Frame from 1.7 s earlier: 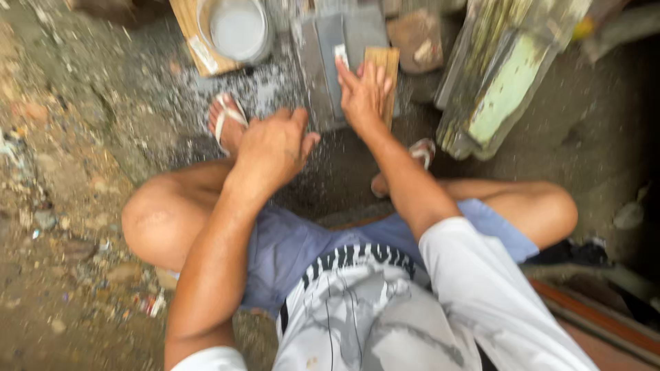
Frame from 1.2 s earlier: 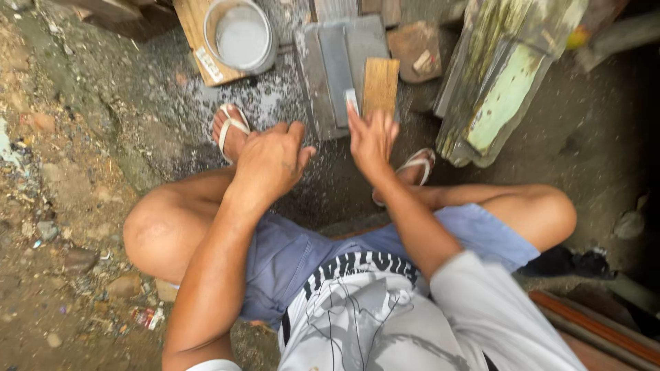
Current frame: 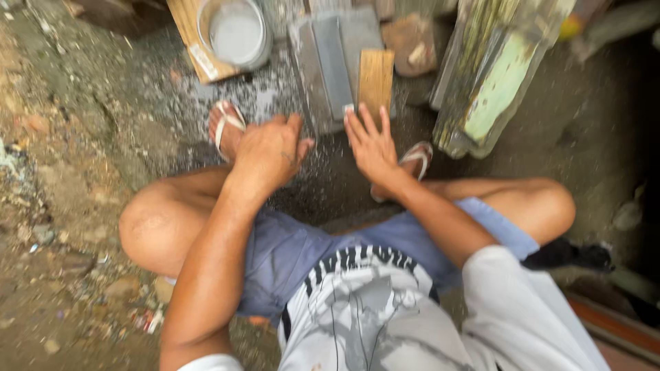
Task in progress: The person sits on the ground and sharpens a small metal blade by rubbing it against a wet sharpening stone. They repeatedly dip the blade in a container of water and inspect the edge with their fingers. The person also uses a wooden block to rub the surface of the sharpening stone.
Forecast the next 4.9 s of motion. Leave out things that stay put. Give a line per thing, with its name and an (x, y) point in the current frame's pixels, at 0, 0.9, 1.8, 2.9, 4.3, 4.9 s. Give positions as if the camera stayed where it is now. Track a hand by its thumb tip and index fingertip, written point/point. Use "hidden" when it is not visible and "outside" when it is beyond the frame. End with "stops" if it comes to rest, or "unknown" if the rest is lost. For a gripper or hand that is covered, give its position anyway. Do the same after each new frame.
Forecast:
small slotted metal blade: (350, 113) (354, 136) (372, 180) (392, 221) (379, 165) (376, 175)
left hand: (309, 136)/(294, 121) (328, 151)/(318, 135) (343, 188)/(338, 184) (253, 132)/(244, 150) (354, 166)/(359, 145) (369, 177)/(372, 166)
right hand: (354, 131)/(346, 106) (381, 124)/(364, 127) (382, 178)/(378, 167) (407, 215)/(404, 217) (378, 158)/(360, 144) (373, 165)/(357, 158)

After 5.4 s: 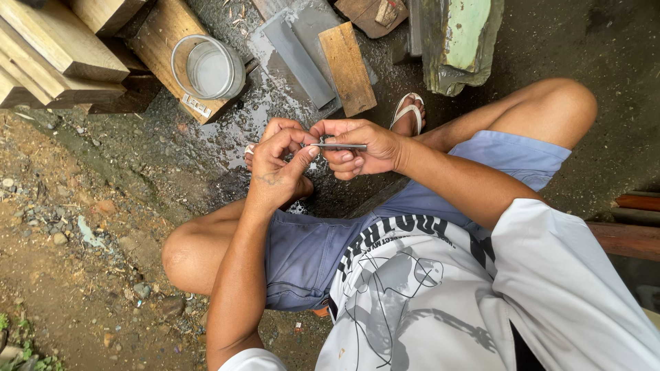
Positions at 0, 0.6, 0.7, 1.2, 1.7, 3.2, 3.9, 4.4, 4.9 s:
small slotted metal blade: (338, 146) (243, 80) (227, 75) (237, 45) outside (292, 116) (289, 94) (289, 97) (293, 98)
left hand: (306, 146)/(302, 141) (176, 121)/(181, 138) (168, 130)/(179, 144) (187, 142)/(195, 146) (218, 73)/(217, 69) (274, 124)/(268, 117) (280, 100)/(272, 97) (271, 107)/(265, 103) (278, 105)/(273, 100)
right hand: (331, 138)/(316, 140) (239, 80)/(237, 72) (219, 74)/(217, 63) (215, 89)/(211, 83) outside (309, 79)/(288, 107) (309, 102)/(294, 96) (308, 105)/(290, 97) (311, 108)/(293, 95)

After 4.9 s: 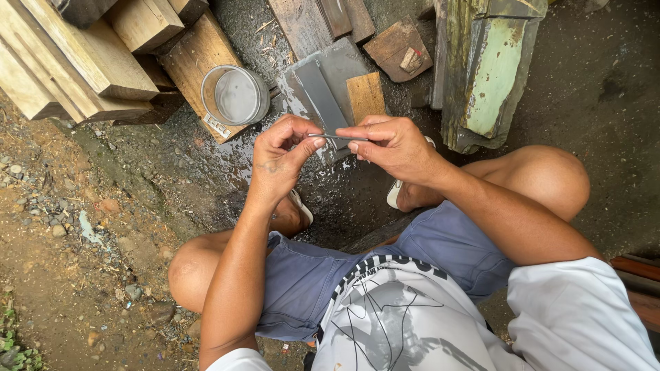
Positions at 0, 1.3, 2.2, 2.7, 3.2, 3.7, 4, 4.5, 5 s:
small slotted metal blade: (338, 137) (331, 132) (303, 128) (315, 133) (328, 149) (329, 153) (326, 153) (334, 152) (337, 124)
flat rectangular wooden block: (368, 107) (368, 107) (369, 112) (375, 112) (365, 151) (365, 158) (363, 160) (366, 164) (357, 160)
left hand: (324, 141)/(320, 137) (328, 145)/(330, 144) (299, 132)/(305, 138) (298, 130)/(303, 133) (322, 147)/(321, 150) (317, 152)/(315, 153) (319, 155)/(316, 155) (326, 160)/(323, 160) (323, 145)/(314, 132)
right hand: (354, 148)/(338, 133) (354, 148)/(341, 127) (358, 142)/(395, 107) (376, 145)/(400, 108) (381, 177)/(383, 130) (383, 183)/(383, 137) (386, 188)/(387, 142) (387, 192)/(391, 147) (360, 196)/(381, 157)

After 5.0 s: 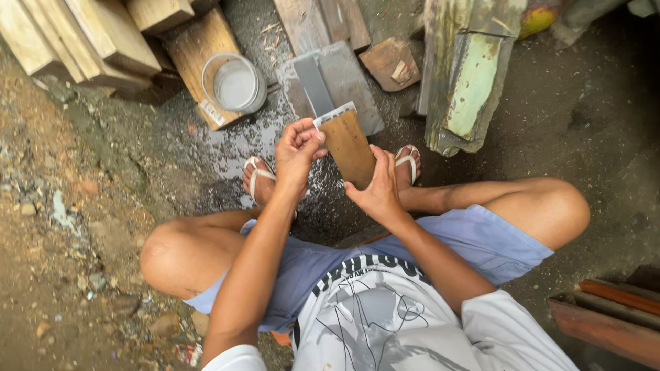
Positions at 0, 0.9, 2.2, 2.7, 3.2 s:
small slotted metal blade: (335, 113) (332, 123) (332, 119) (331, 119) (316, 96)
flat rectangular wooden block: (351, 149) (345, 158) (346, 156) (343, 155) (329, 132)
left hand: (320, 131)/(313, 118) (326, 133)/(313, 125) (321, 128)/(315, 125) (317, 119)/(310, 112) (311, 118)/(311, 119)
right hand: (350, 186)/(374, 148) (347, 146)/(353, 126) (340, 129)/(344, 113) (335, 115)/(340, 97) (334, 125)/(336, 109)

